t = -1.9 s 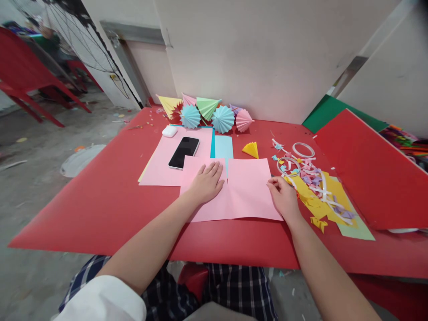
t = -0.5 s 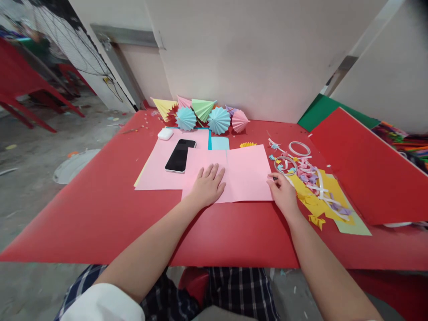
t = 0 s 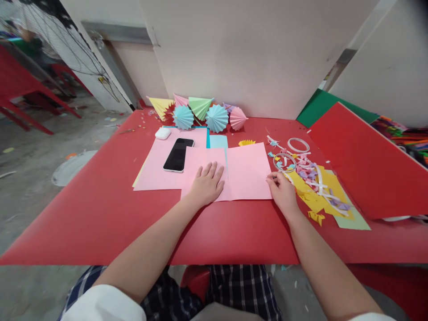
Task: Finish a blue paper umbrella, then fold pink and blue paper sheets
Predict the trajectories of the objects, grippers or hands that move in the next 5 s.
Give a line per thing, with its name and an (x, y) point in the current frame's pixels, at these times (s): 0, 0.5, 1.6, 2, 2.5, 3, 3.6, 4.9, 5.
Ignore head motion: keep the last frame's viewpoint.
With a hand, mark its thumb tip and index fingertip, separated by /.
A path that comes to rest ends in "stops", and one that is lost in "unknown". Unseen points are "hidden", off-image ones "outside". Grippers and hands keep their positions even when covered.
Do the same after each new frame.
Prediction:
pink paper half-sheet: hidden hidden (205, 173) (204, 173) (210, 162) (207, 158) stops
pink paper half-sheet: (249, 172) (250, 172) (260, 163) (285, 150) (274, 167) (268, 174) (259, 180) (236, 140) (214, 149)
right hand: (268, 179)/(268, 178) (269, 180)/(268, 178) (279, 175)/(275, 172) (297, 170)/(295, 166) (295, 170)/(293, 166) (293, 175)/(293, 170) (282, 180)/(276, 177) (258, 159)/(261, 162) (231, 166)/(234, 173)

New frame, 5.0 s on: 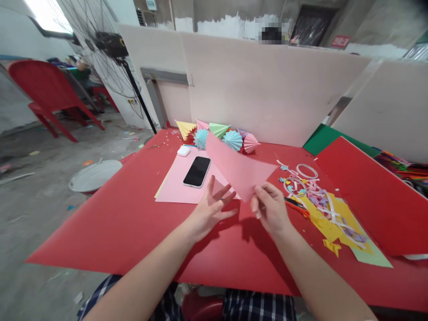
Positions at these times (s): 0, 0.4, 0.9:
pink paper half-sheet: (240, 170) (209, 180) (211, 183)
left hand: (224, 199)/(217, 174) (214, 191)/(221, 190) (215, 187)/(207, 177)
right hand: (256, 187)/(256, 192) (227, 205)/(231, 217) (237, 195)/(236, 207)

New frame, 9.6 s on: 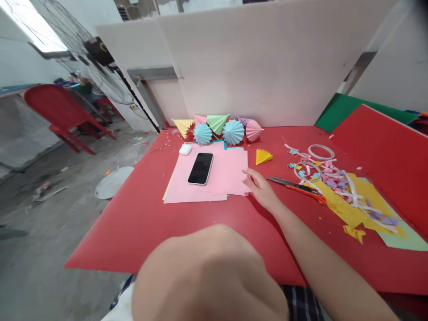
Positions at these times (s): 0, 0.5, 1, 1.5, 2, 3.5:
pink paper half-sheet: (229, 171) (231, 169) (231, 162) (230, 162) (231, 161) (230, 170)
light blue paper sheet: hidden hidden (242, 179) (239, 175) (240, 175) (310, 232)
left hand: outside (246, 197)/(242, 171) (228, 175)/(236, 161) (230, 175)/(237, 164) (228, 174)/(234, 169) (260, 167)/(264, 171)
right hand: (246, 179)/(242, 172) (268, 166)/(260, 167) (273, 163)/(262, 164) (264, 166)/(259, 165) (244, 176)/(242, 175) (335, 156)/(325, 178)

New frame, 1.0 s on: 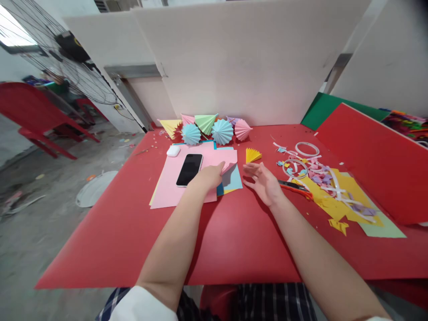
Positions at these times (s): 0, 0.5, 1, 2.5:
light blue paper sheet: (231, 180) (228, 175) (229, 176) (297, 229)
left hand: (216, 177)/(225, 162) (219, 176)/(226, 165) (217, 175)/(223, 170) (247, 167)/(252, 170)
right hand: (260, 162)/(250, 164) (252, 166)/(247, 164) (233, 177)/(231, 175) (317, 154)/(309, 175)

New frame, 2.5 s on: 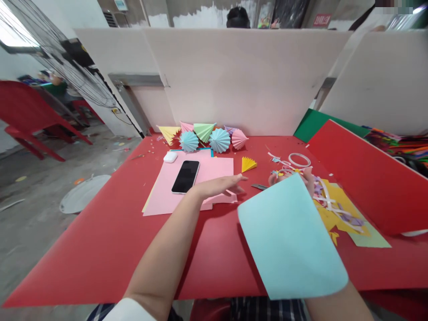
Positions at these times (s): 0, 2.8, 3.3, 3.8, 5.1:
light blue paper sheet: (291, 239) (276, 152) (256, 153) (251, 156) (237, 157)
right hand: (308, 166)/(301, 186) (273, 170)/(273, 175) (264, 172)/(263, 171) (261, 175)/(264, 173) (252, 179)/(250, 174)

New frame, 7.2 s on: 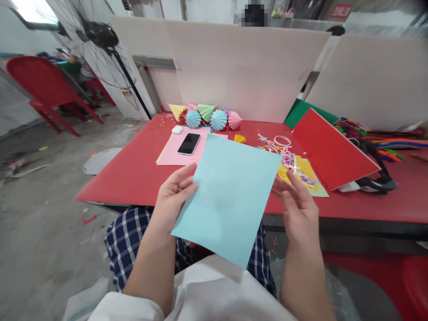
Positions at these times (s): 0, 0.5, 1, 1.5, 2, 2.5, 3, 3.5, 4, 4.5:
light blue paper sheet: (229, 194) (226, 190) (224, 177) (225, 170) (233, 179) (226, 185) (222, 184) stops
left hand: (199, 185)/(194, 165) (202, 180)/(199, 168) (205, 176)/(201, 171) (214, 181)/(208, 176) (208, 189)/(201, 173) (226, 201)/(228, 198) (225, 192)/(225, 181) (227, 200)/(225, 179) (231, 191)/(231, 179) (233, 198)/(237, 182)
right hand: (286, 191)/(290, 173) (269, 192)/(265, 180) (252, 195)/(251, 179) (250, 185)/(250, 178) (256, 198)/(246, 191) (252, 196)/(249, 198) (240, 177)/(244, 181) (236, 175)/(240, 179) stops

